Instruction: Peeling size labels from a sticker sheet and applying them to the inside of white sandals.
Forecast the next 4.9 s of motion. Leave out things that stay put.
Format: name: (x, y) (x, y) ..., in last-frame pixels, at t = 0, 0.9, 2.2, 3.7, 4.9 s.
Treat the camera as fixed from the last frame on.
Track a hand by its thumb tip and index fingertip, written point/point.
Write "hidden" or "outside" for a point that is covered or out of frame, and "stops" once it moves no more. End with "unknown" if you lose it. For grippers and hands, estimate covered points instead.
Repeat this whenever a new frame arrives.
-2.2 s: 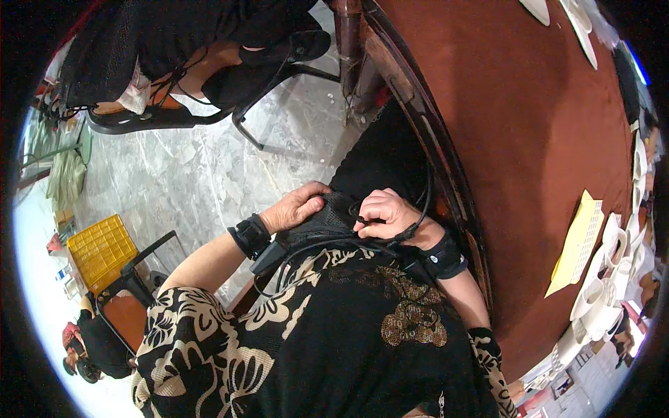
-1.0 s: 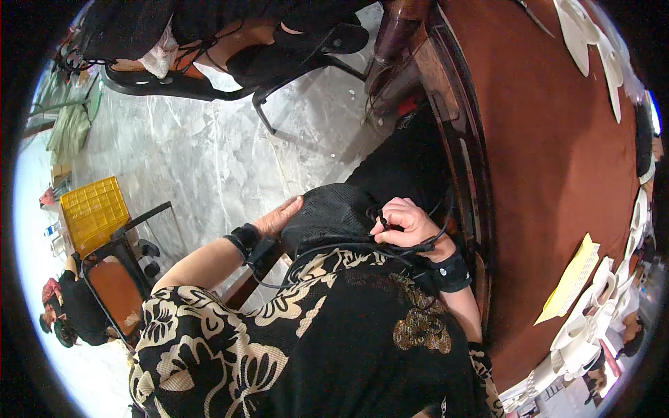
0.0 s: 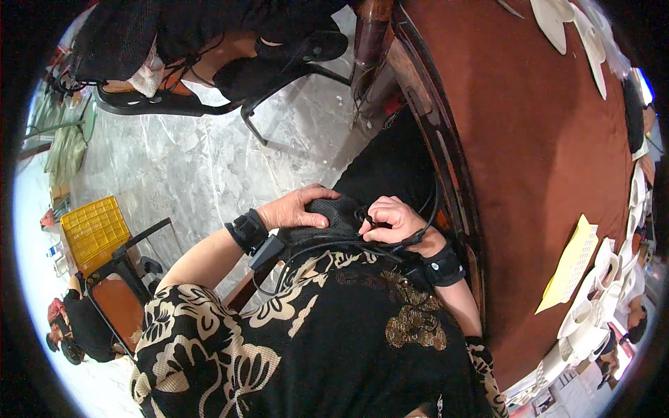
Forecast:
left hand: (326, 228)/(338, 197) (304, 210)/(315, 189) (319, 131)/(327, 120) (578, 59)/(574, 52) (584, 27)/(577, 2)
right hand: (366, 238)/(373, 231) (359, 222)/(353, 215) (610, 371)/(617, 359) (617, 351)/(621, 343) (613, 357)/(614, 349)

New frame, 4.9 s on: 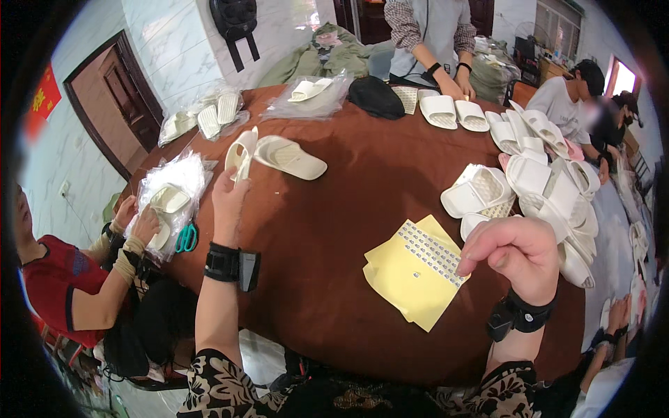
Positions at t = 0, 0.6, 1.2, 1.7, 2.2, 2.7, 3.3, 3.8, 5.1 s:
white slide sandal: (241, 157) (282, 115) (295, 138) (328, 134) (317, 132) (309, 171) (319, 229) (324, 233) (323, 227)
white slide sandal: (290, 158) (344, 180) (339, 205) (376, 209) (358, 204) (375, 228) (376, 237) stops
small round size sticker: hidden hidden hidden hidden (356, 247) (381, 258) (378, 249) (379, 247) hidden
left hand: (248, 182)/(239, 168) (257, 184)/(253, 148) (281, 234)/(269, 181) (306, 273)/(294, 193) (289, 272)/(277, 187) (296, 250)/(291, 213) (315, 274)/(314, 249) (329, 280)/(335, 262) (365, 265)/(369, 240)
right hand: (485, 253)/(471, 254) (480, 247)/(466, 244) (435, 241)/(422, 224) (397, 230)/(412, 179) (397, 216)/(379, 197) (399, 212)/(385, 213) (403, 218)/(407, 195) (399, 227)/(393, 217) (390, 253)/(381, 239)

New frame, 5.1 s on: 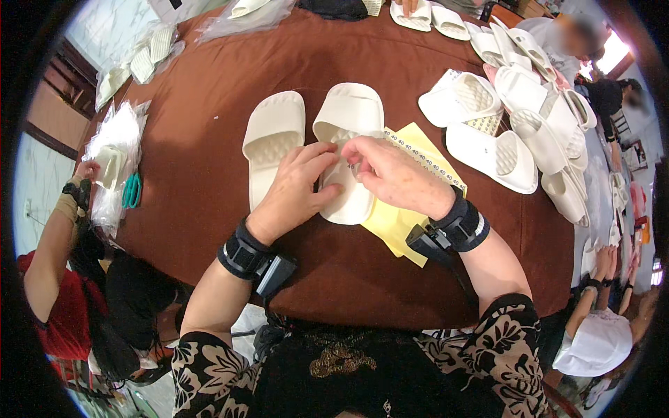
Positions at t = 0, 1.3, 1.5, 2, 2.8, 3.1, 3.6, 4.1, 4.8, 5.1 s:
right hand: (365, 171)/(351, 154) (364, 163)/(352, 150) stops

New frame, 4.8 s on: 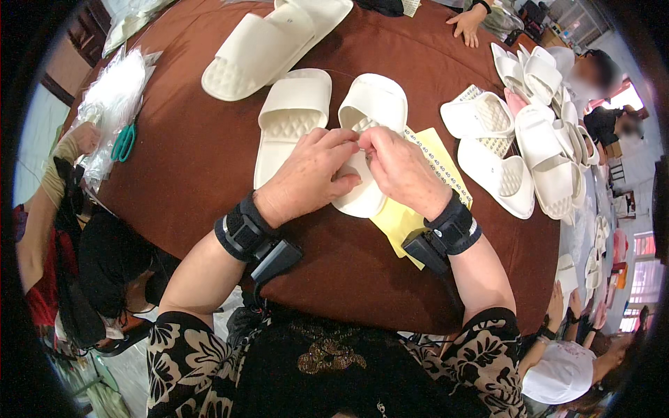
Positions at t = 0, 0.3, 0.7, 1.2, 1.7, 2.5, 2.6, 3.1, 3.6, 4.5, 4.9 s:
right hand: (378, 152)/(370, 143) (377, 153)/(371, 143) (383, 156)/(386, 153) (377, 158)/(380, 152) (380, 155)/(378, 145) (380, 155)/(374, 145) (379, 154)/(374, 145) (378, 154)/(373, 144) (376, 152)/(369, 144) (378, 154)/(369, 146) (381, 152)/(376, 143)

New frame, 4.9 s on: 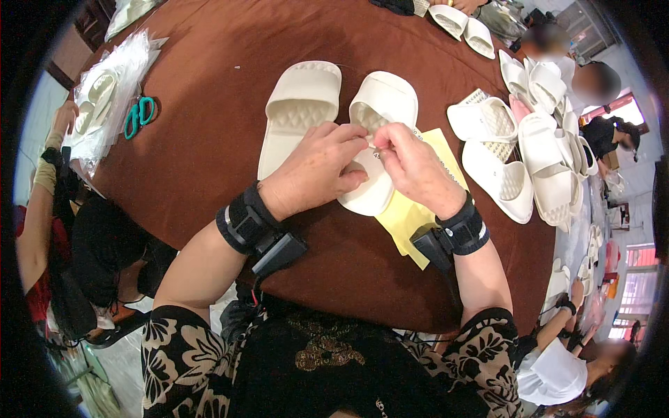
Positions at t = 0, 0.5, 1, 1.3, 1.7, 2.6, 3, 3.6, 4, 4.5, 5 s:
small round size sticker: (377, 153) (386, 155) (429, 213) (422, 218) stops
small round size sticker: hidden hidden (418, 195) (418, 195) (418, 195) (418, 195) (419, 192) (375, 166) stops
left hand: (357, 175)/(368, 144) (359, 176)/(368, 146) (353, 170)/(361, 144) (351, 169)/(358, 145) (351, 169)/(358, 144) (355, 170)/(360, 147) (356, 171)/(361, 148) (349, 172)/(368, 161) (347, 174)/(366, 170) (342, 174)/(364, 169) (323, 119)/(333, 110)
right hand: (388, 148)/(383, 140) (391, 149)/(390, 140) (436, 206)/(435, 198) (432, 214)/(431, 207) (428, 218)/(432, 209) (429, 196)/(429, 183) (426, 191)/(427, 178) (386, 163)/(385, 150) (389, 158)/(390, 151) (398, 168)/(387, 158) (394, 212)/(378, 194)

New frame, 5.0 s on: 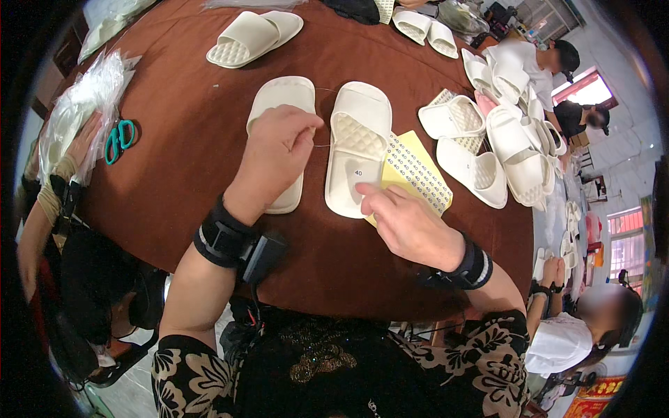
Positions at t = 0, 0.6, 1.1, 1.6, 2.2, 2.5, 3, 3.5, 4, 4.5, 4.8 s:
white slide sandal: (281, 131) (281, 131) (419, 108) hidden hidden hidden hidden hidden hidden hidden hidden
white slide sandal: (358, 147) (357, 147) (461, 59) (570, 149) hidden hidden hidden hidden hidden hidden hidden
nested pair of white sandals: (254, 38) (254, 38) (254, 38) (254, 38) (254, 38) (254, 38) (254, 38) (255, 39) (258, 38) (263, 33) (320, 68)
stacked pair of white sandals: (517, 155) (517, 155) (517, 155) (517, 155) (518, 157) (525, 160) (533, 176) (553, 186) (613, 222) stops
left hand: (307, 132)/(316, 123) (261, 104)/(260, 94) (246, 103)/(245, 93) (263, 110)/(262, 99) (266, 116)/(263, 103) (267, 116)/(263, 103) (269, 106)/(265, 95) (229, 58)/(228, 64) (235, 50)/(234, 50) (221, 56)/(224, 49) (225, 88)/(230, 78)
right hand: (382, 212)/(366, 197) (380, 137)/(374, 110) (492, 55)/(492, 28) (580, 156)/(587, 149) (497, 158)/(509, 133) (509, 157)/(523, 136) (521, 164)/(530, 150) (545, 168)/(547, 151) (556, 245)/(561, 234) (550, 229)/(555, 213) (461, 144)/(453, 114)

